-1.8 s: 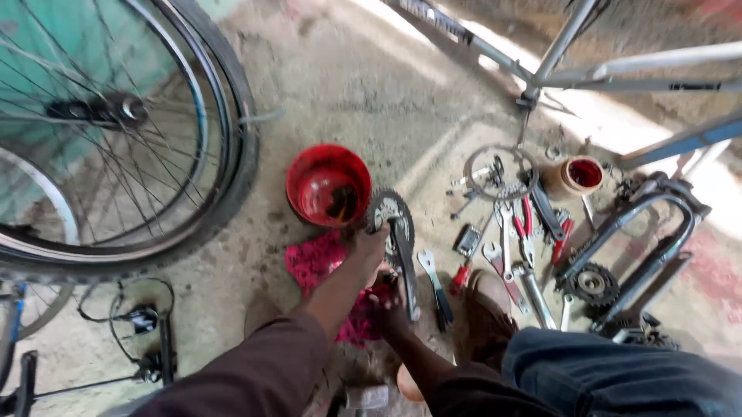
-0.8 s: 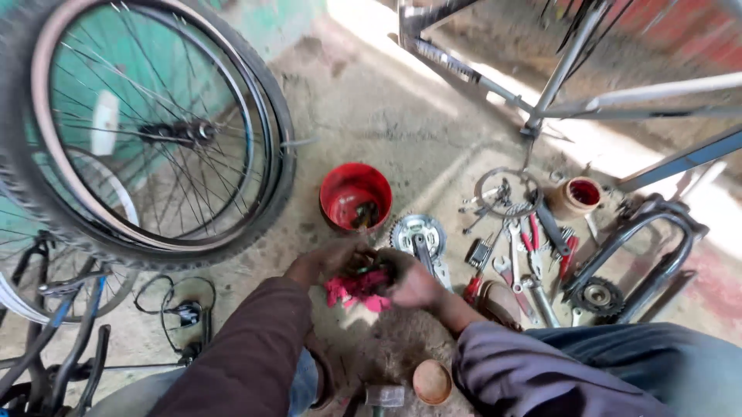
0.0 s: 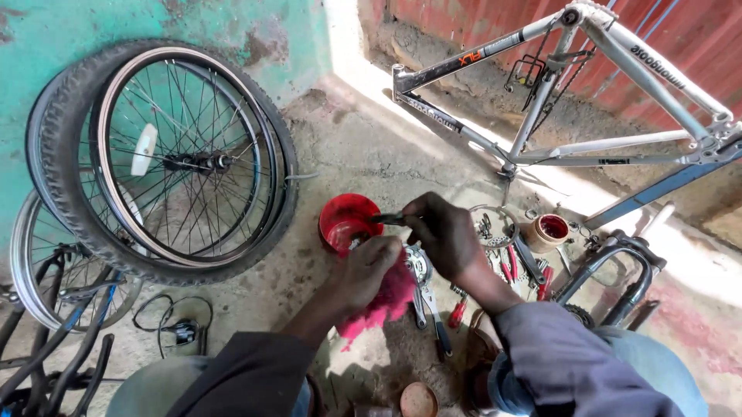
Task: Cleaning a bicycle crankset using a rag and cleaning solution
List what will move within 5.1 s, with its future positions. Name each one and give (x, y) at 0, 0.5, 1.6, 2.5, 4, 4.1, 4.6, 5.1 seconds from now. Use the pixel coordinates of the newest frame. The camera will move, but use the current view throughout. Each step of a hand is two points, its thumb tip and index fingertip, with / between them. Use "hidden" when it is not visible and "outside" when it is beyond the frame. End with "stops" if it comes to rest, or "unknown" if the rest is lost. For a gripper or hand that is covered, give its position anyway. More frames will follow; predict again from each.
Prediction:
pink rag: (388, 295) (388, 267) (363, 290) (417, 270) (384, 286) (383, 291) (399, 266) (392, 277)
small dark metal bracket ring: (388, 219) (358, 222) (347, 220) (347, 212) (379, 240) (377, 244) stops
left hand: (395, 243)/(401, 248) (337, 231)/(383, 227) (321, 220)/(365, 229) (322, 219)/(346, 207) (360, 232)/(392, 220) (358, 231)/(391, 222) (345, 222)/(382, 205) (355, 226)/(389, 223)
right hand: (406, 222)/(406, 218) (418, 235)/(411, 246) (390, 262)/(392, 279) (413, 260)/(413, 248) (398, 279)/(401, 277) (394, 284)/(390, 282) (419, 250)/(405, 248) (432, 257)/(420, 259)

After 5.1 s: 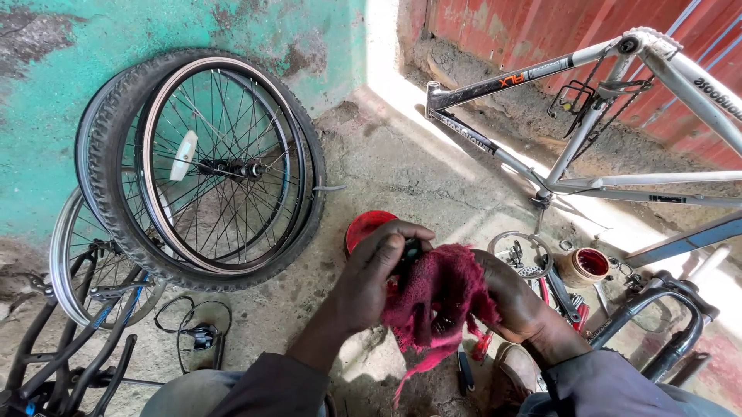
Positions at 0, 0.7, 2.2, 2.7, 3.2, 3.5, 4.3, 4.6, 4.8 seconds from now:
pink rag: (436, 295) (432, 283) (398, 258) (402, 246) (414, 269) (416, 232) (408, 211) (419, 298) (418, 294)
small dark metal bracket ring: (409, 251) (406, 227) hidden (379, 204) (383, 198) (397, 196) hidden hidden hidden
left hand: (395, 232)/(430, 232) (387, 198)/(423, 202) (374, 201)/(397, 194) (357, 190)/(383, 180) (357, 181)/(391, 172) (381, 191)/(402, 166) (397, 203)/(409, 186) (406, 210)/(403, 191) (408, 208)/(404, 189)
right hand: (467, 271)/(452, 271) (440, 248)/(433, 230) (398, 260)/(396, 257) (402, 270)/(406, 261) (407, 255)/(396, 246) (409, 240)/(416, 248) (411, 236)/(402, 231) (408, 233)/(408, 222) (406, 228)/(409, 227)

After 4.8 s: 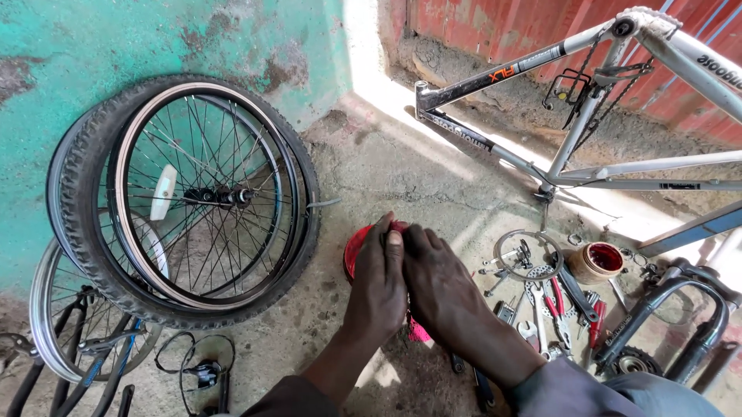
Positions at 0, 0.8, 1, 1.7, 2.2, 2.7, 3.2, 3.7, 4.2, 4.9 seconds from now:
pink rag: (417, 329) (419, 316) (434, 294) (447, 276) (420, 286) (397, 339) (391, 359) (397, 339) (412, 285) (383, 263)
small dark metal bracket ring: hidden hidden (384, 239) (390, 258) (385, 229) (375, 230) (378, 238) (370, 235) (361, 233) hidden
left hand: (396, 239)/(392, 215) (380, 228)/(393, 211) (358, 216)/(392, 204) (347, 211)/(399, 214) (399, 248)/(382, 191) (350, 210)/(393, 211) (352, 212)/(394, 230) (367, 223)/(400, 236) (382, 217)/(391, 212) (363, 210)/(364, 220)
right hand: (397, 258)/(401, 255) (404, 261)/(386, 264) (436, 267)/(413, 244) (418, 246)/(434, 234) (401, 255)/(406, 246) (392, 295)/(387, 262) (386, 295)/(386, 287) (388, 295)/(384, 296) (415, 246)/(400, 255) (412, 282)/(418, 275)

